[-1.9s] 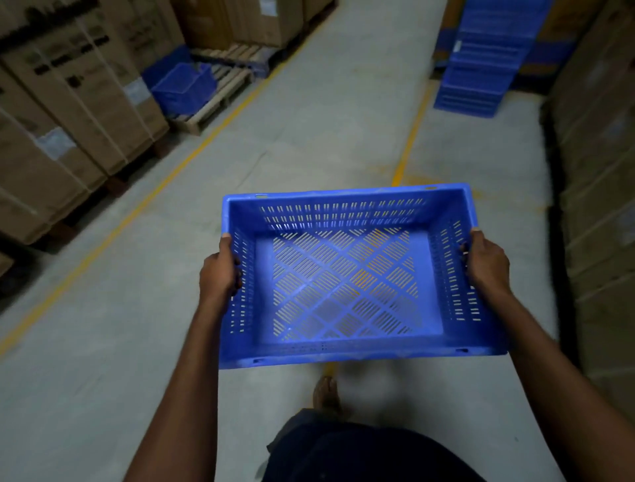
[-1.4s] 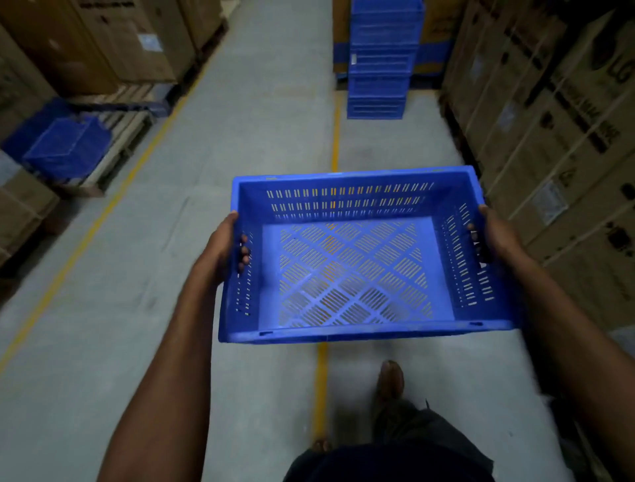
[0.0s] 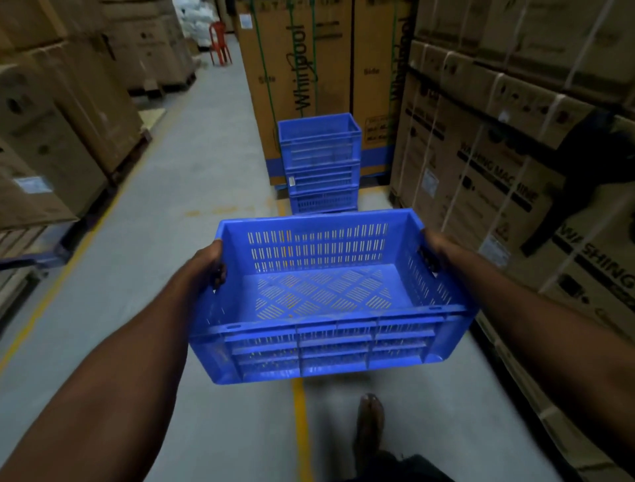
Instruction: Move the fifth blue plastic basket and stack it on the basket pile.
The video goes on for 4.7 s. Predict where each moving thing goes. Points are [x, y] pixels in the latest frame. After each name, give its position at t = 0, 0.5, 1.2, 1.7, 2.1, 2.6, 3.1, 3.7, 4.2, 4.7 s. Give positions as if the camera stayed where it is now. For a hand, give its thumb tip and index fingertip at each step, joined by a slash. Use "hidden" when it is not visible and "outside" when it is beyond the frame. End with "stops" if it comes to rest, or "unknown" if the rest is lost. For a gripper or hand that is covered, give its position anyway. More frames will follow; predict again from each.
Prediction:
blue plastic basket: [325, 294] [326, 191] [315, 124] [321, 102] [315, 107] [315, 111] [316, 116] [315, 107] stops
left hand: [224, 237]/[226, 270] [249, 146]/[253, 176] [255, 79]/[252, 104] [269, 67]/[266, 89] [270, 72]/[270, 94] [275, 83]/[278, 97] [278, 91]/[276, 104] [282, 104]/[274, 106] [276, 103]/[272, 109] [276, 105]/[272, 111]
right hand: [419, 236]/[420, 249] [401, 137]/[398, 162] [370, 76]/[376, 92] [366, 61]/[371, 75] [356, 69]/[360, 80] [350, 78]/[354, 88] [348, 84]/[357, 88] [343, 97]/[348, 96] [354, 94]/[359, 92] [356, 97]/[358, 95]

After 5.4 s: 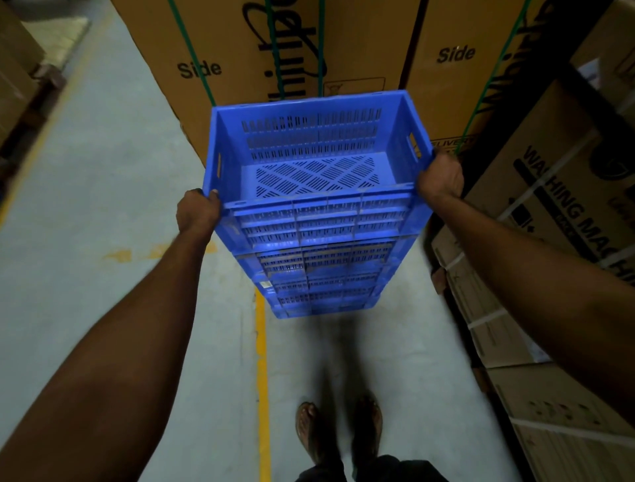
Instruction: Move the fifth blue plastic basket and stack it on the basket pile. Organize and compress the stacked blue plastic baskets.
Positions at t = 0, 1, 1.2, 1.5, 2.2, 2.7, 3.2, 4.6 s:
left hand: [213, 192]/[204, 202] [267, 262]/[272, 248] [275, 252]/[275, 245] [278, 252]/[273, 246] [278, 250]/[276, 244] [283, 248]/[278, 242] [285, 253]/[279, 247] [291, 273]/[294, 267]
right hand: [433, 170]/[434, 158] [354, 253]/[345, 240] [344, 248]/[335, 237] [342, 244]/[337, 238] [338, 241]/[336, 238] [349, 241]/[356, 240] [351, 242]/[353, 236] [341, 268]/[339, 263]

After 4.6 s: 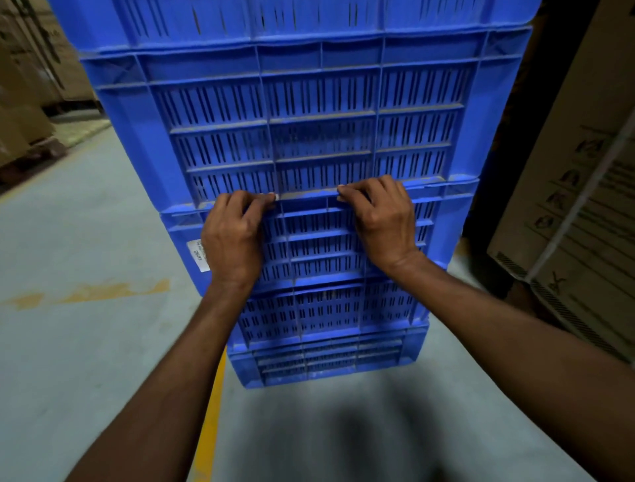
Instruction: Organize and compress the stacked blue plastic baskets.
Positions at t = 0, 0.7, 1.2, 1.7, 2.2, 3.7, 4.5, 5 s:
left hand: [248, 206]/[256, 192] [282, 293]/[278, 283] [278, 283]/[272, 292] [345, 282]/[340, 272] [334, 280]/[332, 279] [306, 289]/[308, 279] [161, 176]/[123, 167] [81, 63]/[68, 55]
right hand: [355, 186]/[351, 183] [360, 286]/[349, 272] [350, 273]/[355, 278] [408, 270]/[409, 266] [408, 270]/[412, 272] [392, 270]/[396, 274] [271, 189]/[266, 167] [232, 103]/[233, 83]

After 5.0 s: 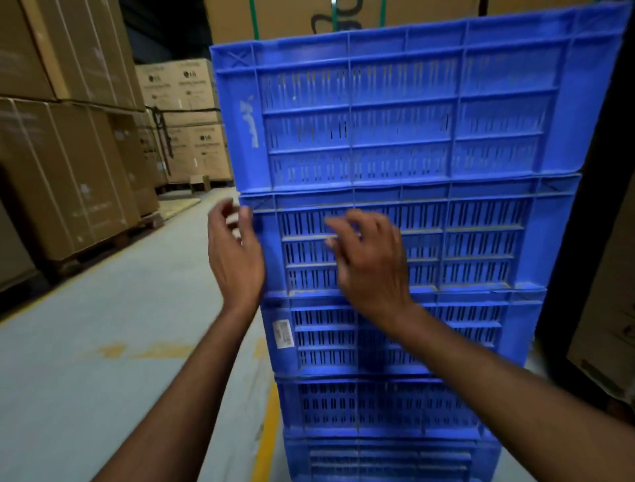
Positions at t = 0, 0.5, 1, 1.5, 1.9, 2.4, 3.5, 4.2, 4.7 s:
left hand: [245, 203]/[236, 196] [243, 192]/[239, 193] [239, 186]/[243, 189] [344, 194]/[346, 182] [341, 186]/[338, 186] [342, 186]/[336, 187] [259, 70]/[252, 58] [253, 88]/[256, 60] [280, 40]/[251, 76]
right hand: [335, 227]/[337, 214] [324, 187]/[328, 187] [329, 188]/[327, 184] [438, 187]/[437, 174] [446, 178]/[452, 172] [502, 175]/[500, 174] [321, 113]/[336, 115] [310, 141]/[327, 157] [383, 9]/[410, 62]

